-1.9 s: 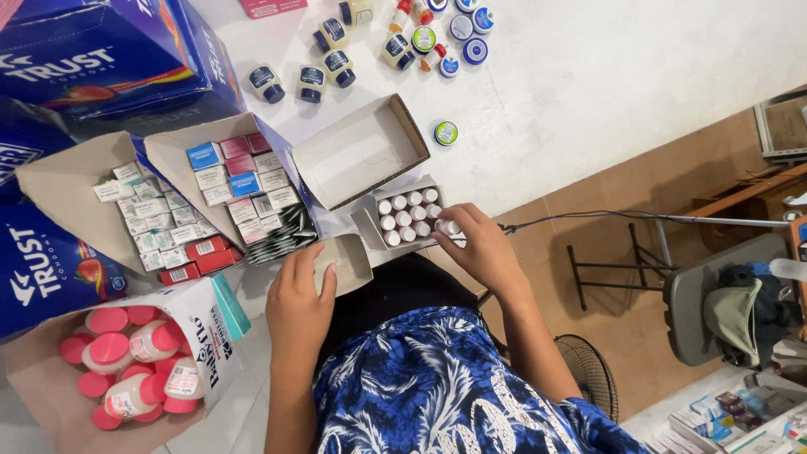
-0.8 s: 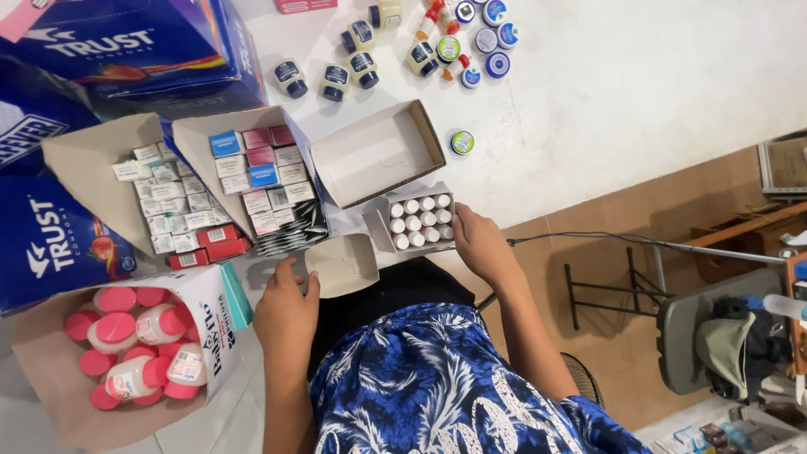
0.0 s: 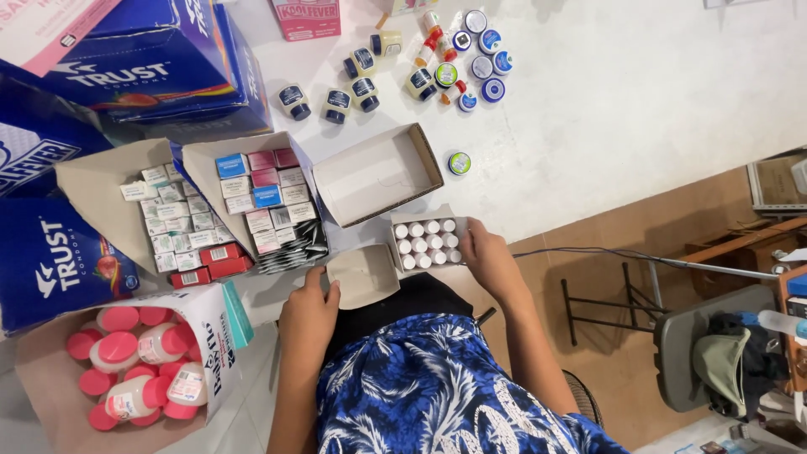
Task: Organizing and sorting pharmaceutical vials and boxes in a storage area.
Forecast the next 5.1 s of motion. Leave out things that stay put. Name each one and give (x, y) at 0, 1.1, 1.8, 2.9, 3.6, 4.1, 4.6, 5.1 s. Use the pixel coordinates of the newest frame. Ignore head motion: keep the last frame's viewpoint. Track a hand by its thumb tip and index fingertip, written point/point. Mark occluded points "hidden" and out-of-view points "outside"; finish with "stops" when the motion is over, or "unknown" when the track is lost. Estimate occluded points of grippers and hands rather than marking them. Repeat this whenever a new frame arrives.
small box of white-capped bottles: (426, 243) (429, 244) (433, 243) (428, 242) (439, 227) stops
small beige cardboard tray: (362, 276) hidden hidden hidden (365, 219) (362, 224) (371, 228) (373, 235)
left hand: (335, 283)/(319, 270) (404, 249)/(395, 224) (402, 231)/(400, 223) (407, 263)/(394, 229) (417, 239)/(402, 203) (410, 249)/(399, 196) (399, 264)/(400, 244) (400, 271)/(407, 256)
right hand: (463, 232)/(466, 225) (470, 236)/(471, 206) (481, 242)/(477, 216) (457, 228)/(452, 208) (470, 228)/(475, 206) (476, 257)/(484, 248) (476, 267)/(488, 263) (473, 271)/(482, 267)

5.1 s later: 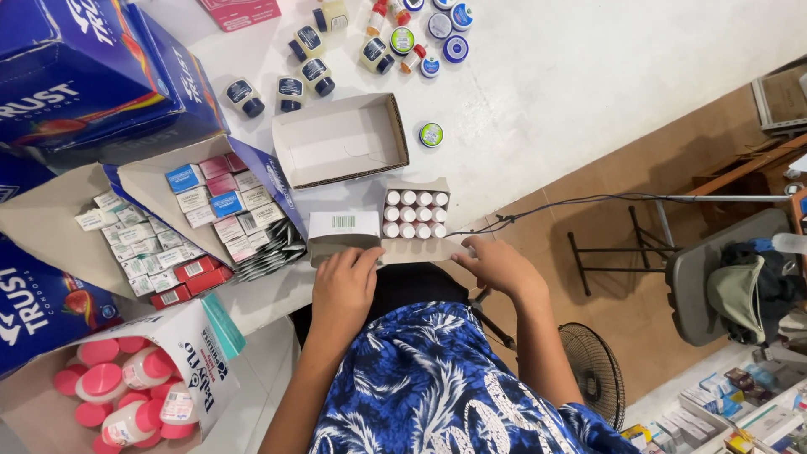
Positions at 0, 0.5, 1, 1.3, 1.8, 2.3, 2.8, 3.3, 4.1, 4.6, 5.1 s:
small beige cardboard tray: (344, 233) (339, 217) stops
left hand: (374, 268)/(379, 251) (383, 278)/(383, 256) (394, 287)/(389, 264) (393, 284)/(387, 264) (393, 274)/(389, 262) (395, 272)/(394, 257) (396, 272)/(396, 259) (383, 270)/(393, 250) (381, 268)/(390, 242) (381, 269)/(390, 244) (380, 268)/(386, 238)
right hand: (453, 256)/(464, 249) (447, 254)/(456, 252) (440, 250)/(458, 241) (440, 258)/(452, 239) (437, 251)/(443, 244) (434, 252)/(439, 239) (424, 255)/(437, 242) (430, 257)/(426, 245) (431, 260)/(431, 238) (428, 256)/(427, 248) (426, 261)/(419, 241)

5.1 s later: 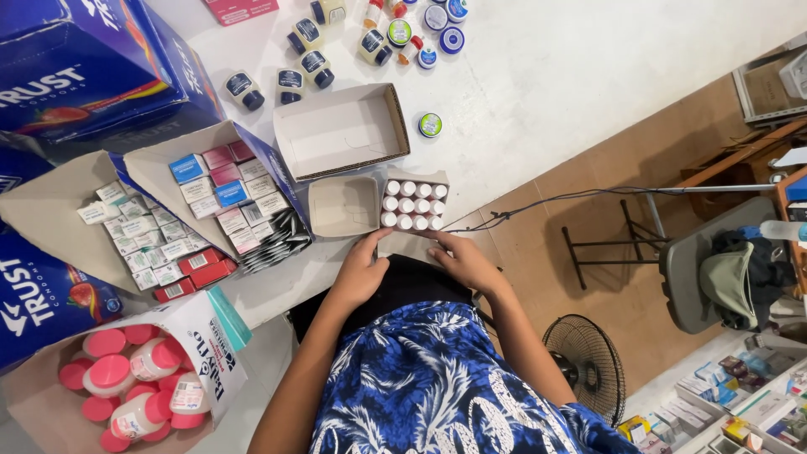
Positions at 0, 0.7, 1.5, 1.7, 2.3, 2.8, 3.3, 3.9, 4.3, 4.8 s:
small box of white-capped bottles: (414, 206) (404, 231) stops
long white cardboard strip with flaps: (414, 240) (401, 258) (377, 262) (369, 276) (321, 274) (323, 260) (332, 243) (335, 235) (351, 272) (348, 242)
left hand: (384, 259)/(389, 229) (377, 262)/(386, 234) (357, 282)/(325, 219) (362, 282)/(338, 230) (316, 271)/(259, 238) (298, 272)/(237, 245) (313, 264)/(253, 235) (297, 265)/(263, 236) (322, 285)/(294, 254) (339, 275)/(328, 229)
right hand: (430, 251)/(422, 231) (420, 268)/(400, 242) (363, 272)/(344, 270) (361, 298)/(337, 274) (410, 233)/(352, 250) (394, 228)/(375, 220) (403, 206)/(431, 157) (399, 215)/(431, 150) (399, 251)/(389, 162) (384, 260)/(367, 222)

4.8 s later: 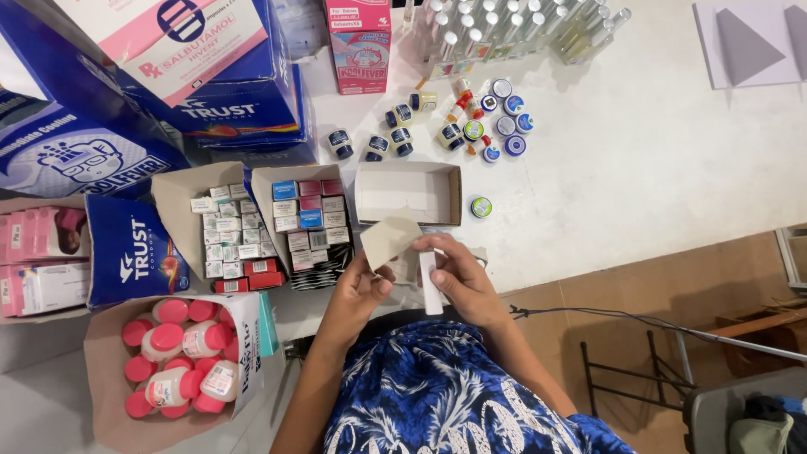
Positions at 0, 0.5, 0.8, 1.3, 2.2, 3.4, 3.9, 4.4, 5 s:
long white cardboard strip with flaps: (405, 256) (392, 263) (390, 267) (400, 263) (388, 279) (393, 269) (397, 268) (414, 292) (419, 282)
left hand: (390, 282)/(386, 245) (368, 267)/(367, 255) (374, 263)/(356, 253) (387, 263)/(381, 249) (351, 263)/(376, 253) (354, 259)/(374, 243) (382, 266)/(383, 250) (406, 284)/(400, 262) (417, 286)/(417, 257)
right hand: (432, 277)/(426, 242) (431, 296)/(432, 226) (410, 292)/(417, 220) (413, 273)/(416, 216) (417, 308)/(400, 278) (420, 264)/(413, 254) (423, 262)/(416, 260) (414, 273)/(418, 279) (414, 267)/(417, 245)

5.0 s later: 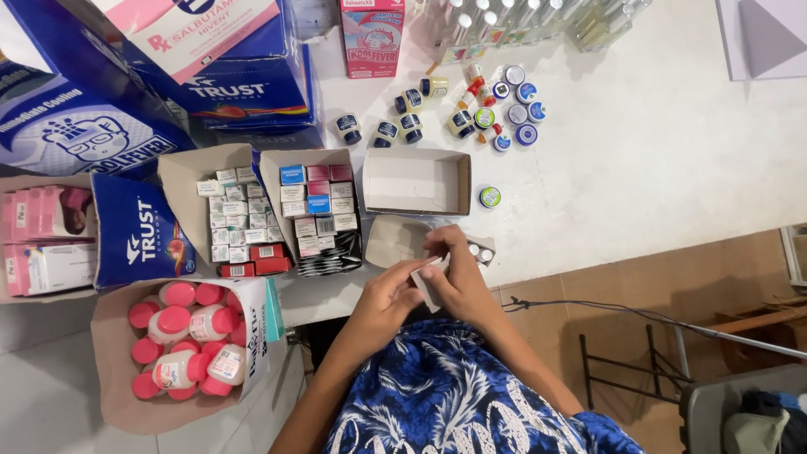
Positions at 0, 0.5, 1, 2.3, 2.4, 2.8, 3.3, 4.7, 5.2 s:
small box of white-capped bottles: (474, 255) (474, 255) (474, 255) (474, 255) (474, 255) (461, 251) stops
small beige cardboard tray: (396, 241) (396, 241) (396, 241) (416, 226) (416, 226) (412, 227) (393, 219) stops
long white cardboard strip with flaps: (427, 280) (393, 267) (402, 263) (540, 166) stops
left hand: (426, 285)/(427, 254) (386, 264)/(380, 247) (405, 275)/(401, 268) (409, 257)/(408, 241) (410, 260)/(408, 242) (413, 265)/(411, 247) (424, 255)/(425, 237) (446, 224)/(447, 219) (447, 224)/(454, 221)
right hand: (424, 266)/(427, 241) (409, 275)/(418, 277) (420, 267)/(424, 269) (530, 218)/(561, 205) (518, 223)/(540, 207) (469, 235)/(461, 224) (452, 225)/(453, 217) (474, 225)/(472, 216) (476, 228)/(477, 226)

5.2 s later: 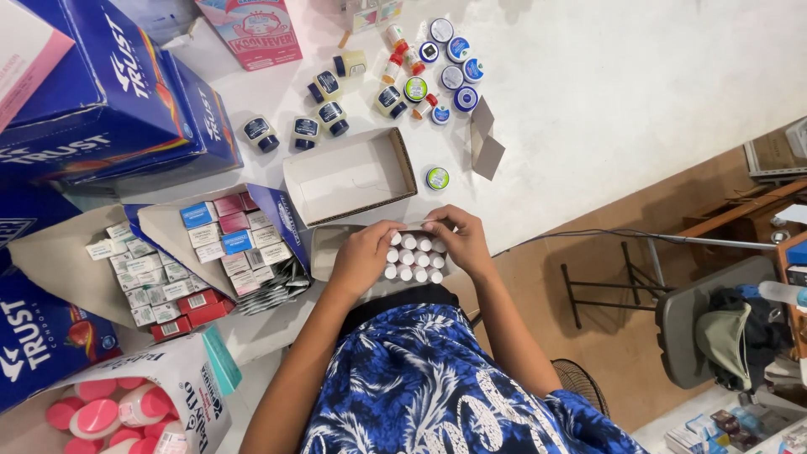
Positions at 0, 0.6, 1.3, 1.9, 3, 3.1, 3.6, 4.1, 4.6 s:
small box of white-capped bottles: (415, 256) (414, 256) (415, 255) (409, 253) (414, 269) (403, 274) (334, 304) (311, 297) (325, 278)
small torn cardboard flap: (416, 227) (426, 230) (456, 170) stops
left hand: (394, 231)/(402, 225) (393, 230)/(401, 226) (381, 243)/(384, 227) (378, 265)/(377, 240) (398, 323)/(362, 233) (389, 331)/(347, 236) (335, 370)/(275, 267) (326, 348)/(254, 273) (343, 320)/(271, 264)
right hand: (428, 224)/(429, 222) (438, 230)/(439, 222) (487, 196)/(512, 169) (443, 234)/(433, 227) (439, 312)/(433, 222) (434, 316)/(426, 220) (389, 342)/(379, 229) (372, 325)/(358, 231) (383, 257)/(358, 226)

